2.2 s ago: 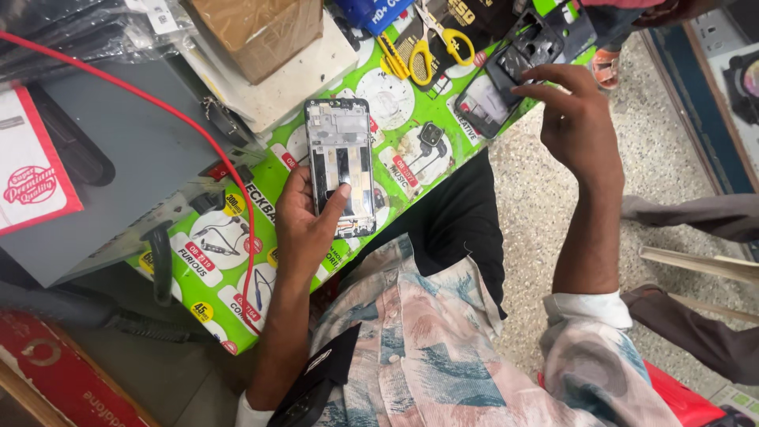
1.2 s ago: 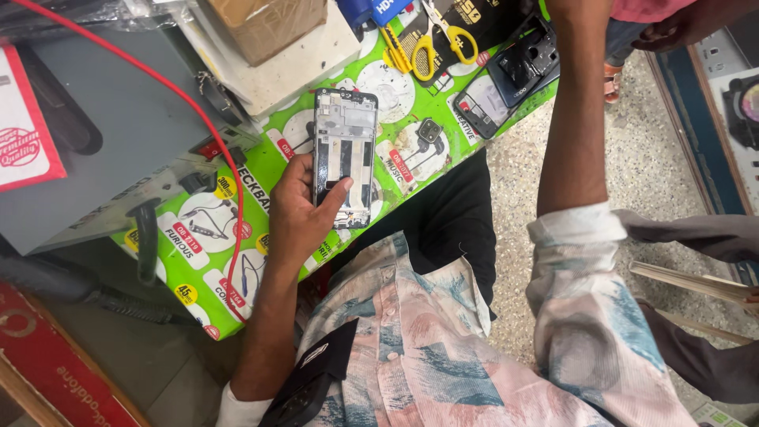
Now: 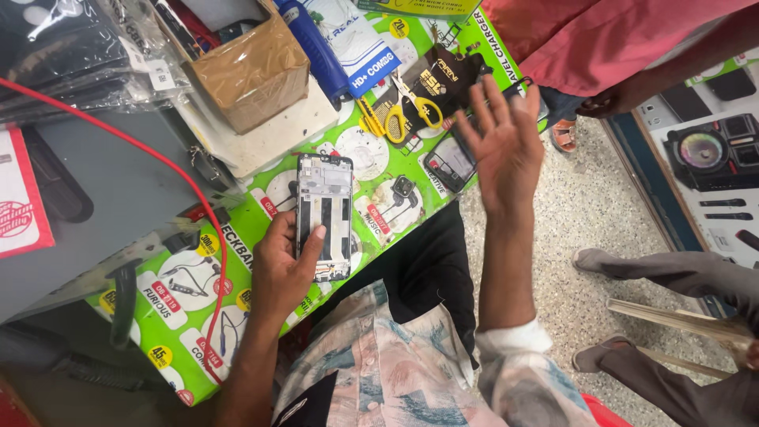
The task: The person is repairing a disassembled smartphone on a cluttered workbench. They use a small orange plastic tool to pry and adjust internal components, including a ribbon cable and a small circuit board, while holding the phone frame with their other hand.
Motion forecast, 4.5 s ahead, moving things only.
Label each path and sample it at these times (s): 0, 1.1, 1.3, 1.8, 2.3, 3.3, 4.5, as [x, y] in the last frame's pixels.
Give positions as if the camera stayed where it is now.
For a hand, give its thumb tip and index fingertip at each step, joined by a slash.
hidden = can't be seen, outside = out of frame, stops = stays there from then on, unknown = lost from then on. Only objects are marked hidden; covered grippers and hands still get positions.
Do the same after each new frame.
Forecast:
disassembled smartphone frame: [324, 216] [323, 213] [321, 210] [319, 204] [321, 199] [340, 190] [330, 188]
orange ribbon cable: hidden [442, 61] [437, 65] [414, 76] [401, 115] [364, 221] [348, 217]
left hand: [321, 230]/[314, 221] [325, 230]/[312, 216] [325, 228]/[311, 213] [325, 229]/[305, 207] [327, 223]/[306, 201] [341, 246]/[311, 183] [330, 239]/[298, 191]
right hand: [533, 105]/[513, 79] [421, 85]/[427, 83] [427, 81]/[435, 81] [427, 72]/[443, 71] [430, 68]/[446, 67] [369, 215]/[377, 187] [373, 197]/[357, 196]

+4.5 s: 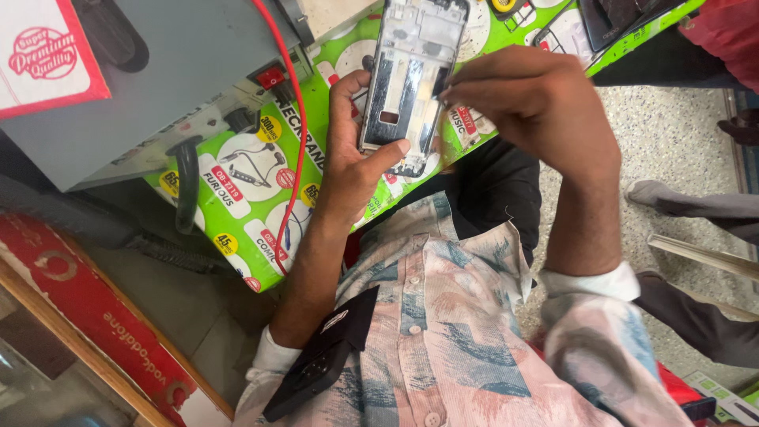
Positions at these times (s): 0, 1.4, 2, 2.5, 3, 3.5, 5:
disassembled smartphone frame: [413, 81] [398, 82] [397, 84] [399, 83] [401, 86] [408, 91] [380, 103]
orange ribbon cable: [438, 123] [434, 144] [441, 142] [436, 146] [440, 145] [418, 127] [491, 79]
left hand: [403, 148]/[371, 78] [405, 151]/[360, 75] [407, 151]/[358, 75] [406, 152]/[361, 77] [406, 152]/[361, 76] [406, 161]/[361, 77] [388, 125]/[396, 88]
right hand: [474, 100]/[457, 97] [407, 143]/[419, 125] [407, 146]/[419, 128] [404, 145]/[417, 126] [411, 142]/[420, 126] [412, 144]/[463, 107] outside

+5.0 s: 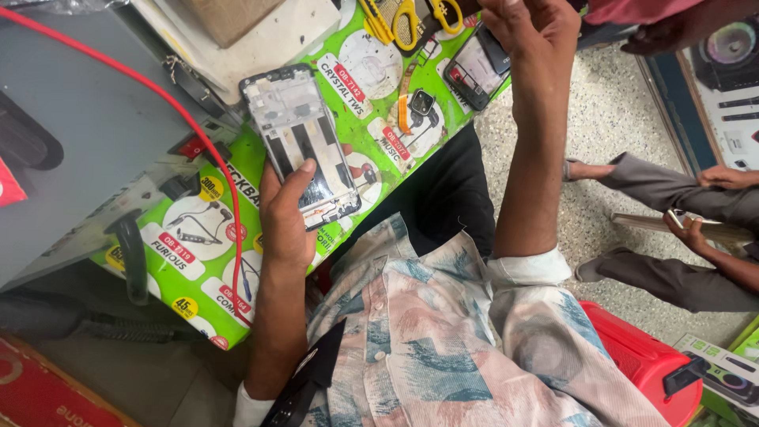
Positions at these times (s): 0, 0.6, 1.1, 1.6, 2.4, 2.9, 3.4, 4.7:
left hand: [310, 165]/[314, 130] [315, 164]/[319, 129] [311, 163]/[315, 129] [310, 165]/[311, 131] [307, 165]/[312, 131] [307, 160]/[307, 127] [310, 163]/[314, 131] [306, 167]/[297, 153]
right hand: outside [475, 0]/[445, 3] [403, 46]/[398, 64] [373, 111]/[365, 108] [398, 52]/[387, 48] [207, 28]/outside [267, 50]/outside [487, 100]/[491, 100]

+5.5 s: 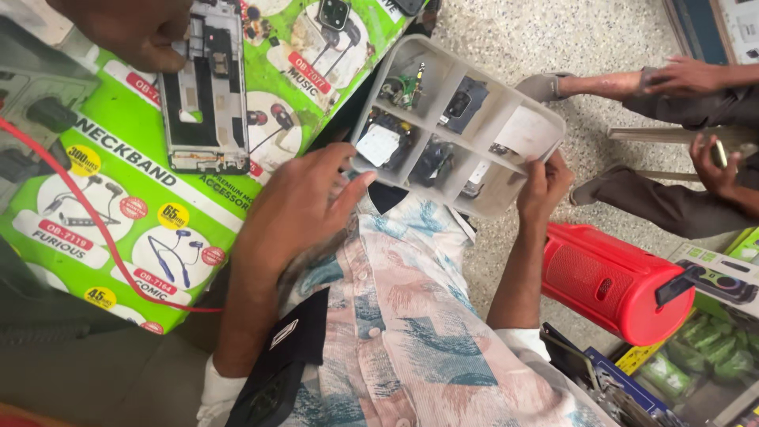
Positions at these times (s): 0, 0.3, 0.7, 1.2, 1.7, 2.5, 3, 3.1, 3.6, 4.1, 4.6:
clear plastic compartment box: [458, 128] [454, 125] [448, 126] [454, 126] [454, 126] [451, 123] [454, 118] [456, 112] [448, 109] stops
small green circuit board: [404, 89] [404, 89] [404, 89] [422, 106] [441, 124] [416, 109] [253, 144] [228, 177] [194, 185] [207, 184] [222, 139]
left hand: [367, 178]/[352, 152] [379, 146]/[349, 95] [372, 144]/[358, 97] [377, 151]/[358, 100] [380, 151]/[360, 99] [390, 156]/[363, 100] [381, 150]/[356, 112] [381, 154]/[365, 120] [378, 153]/[356, 119] [378, 160]/[354, 119] [378, 131]/[374, 114]
right hand: [535, 159]/[530, 147] [530, 155]/[523, 143] [509, 112]/[527, 104] [405, 109]/[409, 92] [443, 137]/[443, 144] [438, 116]/[438, 110] [294, 143]/[290, 126] [271, 170]/[261, 158] [238, 186]/[223, 163] [241, 188]/[233, 167] [266, 136]/[249, 102]

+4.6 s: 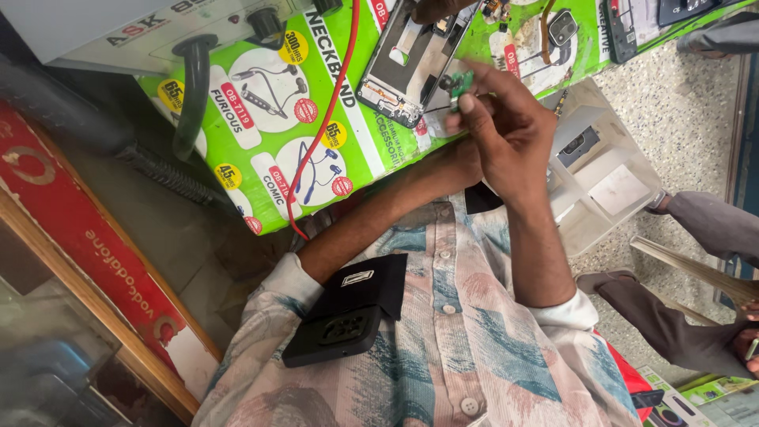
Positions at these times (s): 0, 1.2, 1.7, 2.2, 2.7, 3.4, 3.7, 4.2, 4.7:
clear plastic compartment box: [574, 166] [568, 169] [566, 171] [566, 167] [577, 170] [581, 149] [589, 101] [587, 82] [583, 89]
small green circuit board: [460, 88] [394, 117] [390, 113] [389, 112] [397, 118] [385, 127] [385, 127] [385, 127] hidden
left hand: [499, 151]/[504, 135] [492, 167]/[489, 123] [505, 172]/[503, 118] [478, 168]/[478, 123] [489, 172]/[495, 162] [501, 144]/[497, 111] [481, 206]/[483, 163] [487, 81]/[476, 34] [486, 61]/[490, 45]
right hand: [466, 104]/[478, 67] [402, 141]/[407, 108] [400, 145]/[408, 109] [419, 136]/[406, 105] [412, 110]/[430, 115] [645, 202]/[613, 175] [633, 137]/[606, 112] [635, 68]/[598, 44] [617, 98]/[591, 72]

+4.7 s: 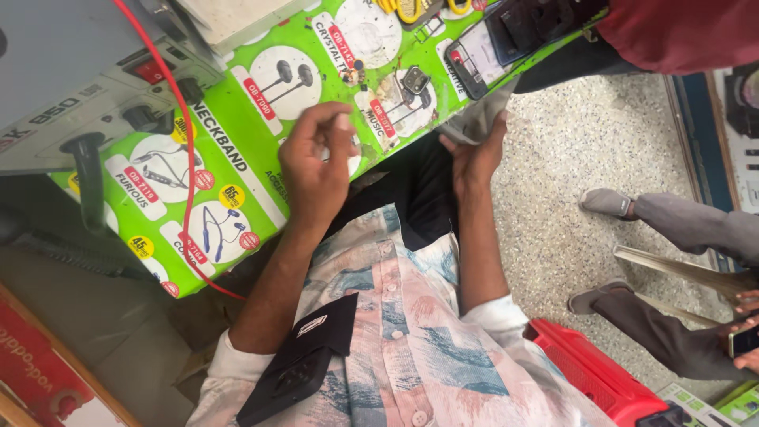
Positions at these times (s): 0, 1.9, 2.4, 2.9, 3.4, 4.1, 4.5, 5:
disassembled smartphone frame: hidden hidden [301, 125] [279, 124] [253, 111] stops
small green circuit board: hidden hidden [390, 127] [370, 158] [342, 157] [342, 152] [343, 148] [367, 115]
left hand: [347, 122]/[348, 110] [348, 142]/[355, 130] [309, 145]/[288, 119] [289, 147]/[267, 123] [316, 160]/[277, 112] [315, 158]/[292, 125] stops
right hand: [505, 117]/[485, 101] [730, 200]/[758, 167] [404, 161]/[392, 131] [370, 157]/[369, 143] [333, 173]/[344, 145] [326, 159]/[340, 145] [326, 153]/[342, 141] [362, 118]/[365, 111]

